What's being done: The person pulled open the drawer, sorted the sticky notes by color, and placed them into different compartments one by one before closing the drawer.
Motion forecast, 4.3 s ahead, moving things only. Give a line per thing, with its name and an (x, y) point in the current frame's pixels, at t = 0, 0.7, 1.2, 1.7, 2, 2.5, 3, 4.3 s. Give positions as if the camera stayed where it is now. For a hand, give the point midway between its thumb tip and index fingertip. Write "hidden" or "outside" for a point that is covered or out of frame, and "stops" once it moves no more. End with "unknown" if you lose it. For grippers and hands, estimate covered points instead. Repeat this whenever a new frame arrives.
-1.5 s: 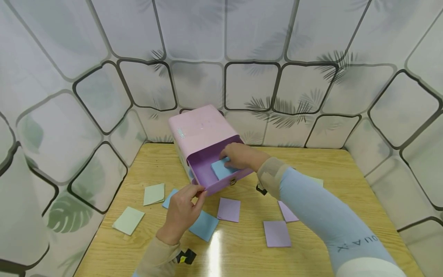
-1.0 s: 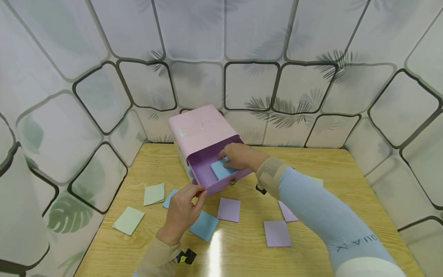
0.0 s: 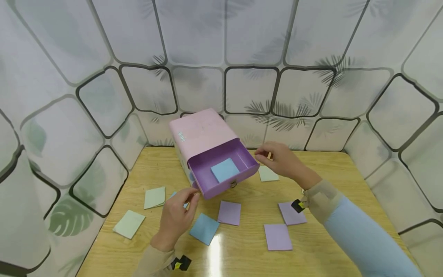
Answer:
left hand: (198, 193) (192, 199) (195, 208) (201, 222) (203, 225) stops
right hand: (255, 157) (258, 166) stops

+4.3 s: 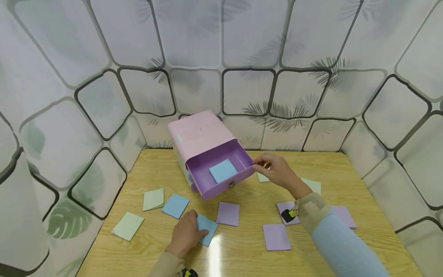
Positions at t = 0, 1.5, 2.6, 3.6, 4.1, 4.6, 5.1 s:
blue sticky note pad: (206, 229) (195, 223) (187, 185) (214, 168) (220, 167) (223, 167) (224, 169)
left hand: (203, 225) (189, 211) (181, 174) (212, 157) (219, 156) (221, 156) (222, 159)

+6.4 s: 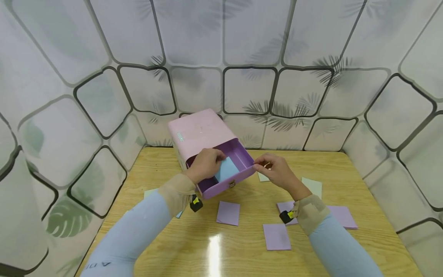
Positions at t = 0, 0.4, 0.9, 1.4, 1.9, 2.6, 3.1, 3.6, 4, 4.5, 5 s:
left hand: (223, 159) (222, 161) (219, 157) (187, 160) (171, 174) (172, 195) (175, 204) (176, 205) (176, 203) (176, 200) (173, 196)

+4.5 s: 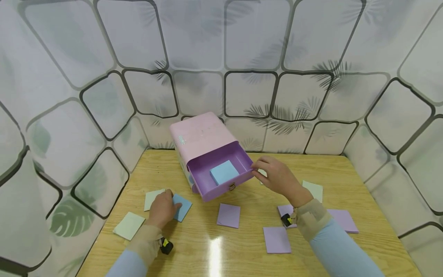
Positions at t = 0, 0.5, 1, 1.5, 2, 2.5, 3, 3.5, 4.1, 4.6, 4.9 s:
blue sticky note pad: (181, 207) (177, 206) (174, 201) (163, 182) (169, 175) (174, 173) (184, 171) (196, 169) (212, 167) (221, 167) (223, 166)
left hand: (177, 202) (174, 197) (172, 192) (162, 173) (165, 164) (168, 162) (175, 160) (189, 158) (203, 156) (213, 155) (216, 155)

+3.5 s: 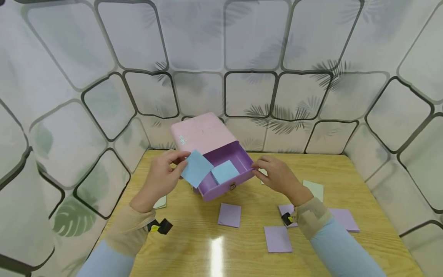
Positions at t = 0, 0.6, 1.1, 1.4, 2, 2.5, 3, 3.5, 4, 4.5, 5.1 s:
blue sticky note pad: (196, 168) (212, 166) (221, 166) (223, 166) (224, 166) (225, 169) stops
left hand: (189, 158) (204, 156) (213, 155) (216, 155) (217, 157) (217, 163) (222, 167) (222, 168) (224, 170) (224, 170) (211, 147)

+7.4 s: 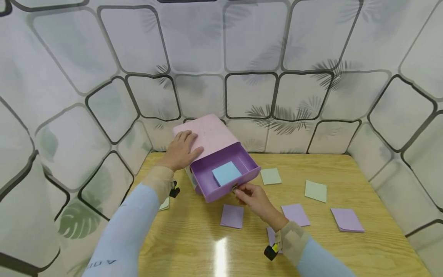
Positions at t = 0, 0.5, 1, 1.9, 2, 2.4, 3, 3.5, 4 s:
purple top drawer: (224, 175) (224, 175) (224, 174) (223, 170) (222, 170) (220, 167) (217, 163) (216, 160) (215, 159)
right hand: (236, 193) (235, 192) (235, 189) (232, 182) (231, 180) (226, 175) (222, 169) (220, 164) (218, 162)

